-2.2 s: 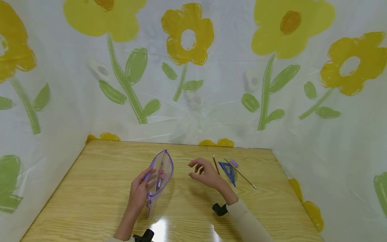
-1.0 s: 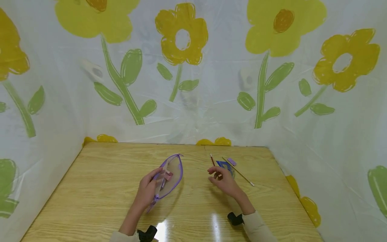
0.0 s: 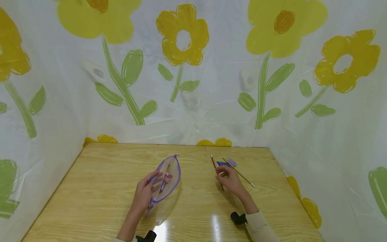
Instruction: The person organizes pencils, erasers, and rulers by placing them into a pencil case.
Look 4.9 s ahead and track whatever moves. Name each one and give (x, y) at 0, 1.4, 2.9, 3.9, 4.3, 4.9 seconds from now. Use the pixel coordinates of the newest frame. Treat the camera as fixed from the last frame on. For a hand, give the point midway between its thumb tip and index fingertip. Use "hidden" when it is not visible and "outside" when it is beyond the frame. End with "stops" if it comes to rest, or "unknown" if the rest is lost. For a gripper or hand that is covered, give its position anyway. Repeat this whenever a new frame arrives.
red pencil: (217, 172) (216, 172) (215, 178) (202, 181) (197, 181) (188, 179)
left hand: (153, 178) (152, 179) (148, 183) stops
right hand: (215, 174) (214, 170) (212, 170) (200, 172) (196, 171) (187, 169)

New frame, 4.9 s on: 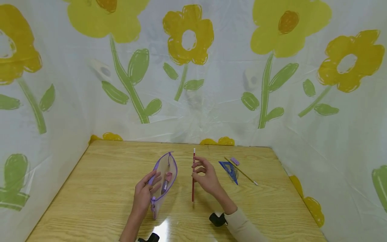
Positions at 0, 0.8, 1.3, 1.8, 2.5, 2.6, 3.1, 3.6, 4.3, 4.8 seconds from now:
red pencil: (193, 175) (185, 168) (182, 159) (173, 166) (165, 173) (165, 173) (162, 178) (163, 183) (161, 181) (160, 180)
right hand: (191, 166) (184, 157) (182, 150) (173, 158) (164, 167) (164, 167) (162, 167) (163, 166) (185, 166) (195, 170)

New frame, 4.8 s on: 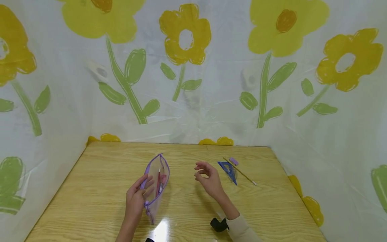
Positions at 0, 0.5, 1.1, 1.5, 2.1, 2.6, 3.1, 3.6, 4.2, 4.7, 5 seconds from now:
clear triangle ruler: (230, 171) (230, 171) hidden hidden (230, 170) (229, 172) (227, 174) (227, 174) (225, 172) (221, 172) (214, 171)
right hand: (194, 170) (203, 175) (217, 175) (227, 172) (229, 171) (226, 175) (224, 177) (224, 177) (222, 174) (215, 173) (208, 173)

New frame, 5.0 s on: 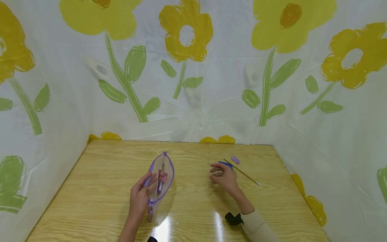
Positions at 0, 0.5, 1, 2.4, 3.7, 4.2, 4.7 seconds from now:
clear triangle ruler: (216, 170) (205, 167) (190, 163) (169, 170) hidden hidden hidden
right hand: (210, 172) (198, 168) (182, 162) (169, 172) (185, 175) (199, 177) (224, 173)

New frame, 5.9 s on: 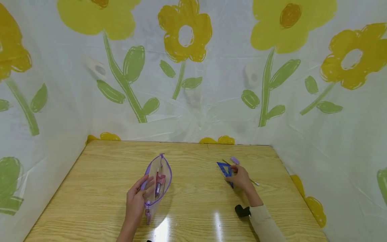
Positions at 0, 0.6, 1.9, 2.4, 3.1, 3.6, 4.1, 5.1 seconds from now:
clear protractor: (230, 174) (229, 173) (223, 176) (201, 181) (183, 174) (176, 172) (168, 175) (158, 188)
right hand: (228, 174) (230, 173) (219, 176) (200, 179) (181, 172) (173, 167) (167, 171) (173, 176)

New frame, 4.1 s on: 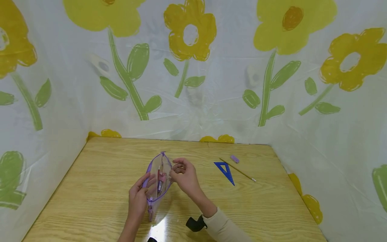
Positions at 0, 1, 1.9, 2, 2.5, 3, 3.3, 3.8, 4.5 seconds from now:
clear protractor: (172, 172) (162, 185) stops
right hand: (169, 168) (176, 173) (202, 177) (204, 176) (217, 172) (227, 171) (229, 170) (222, 167) (219, 170)

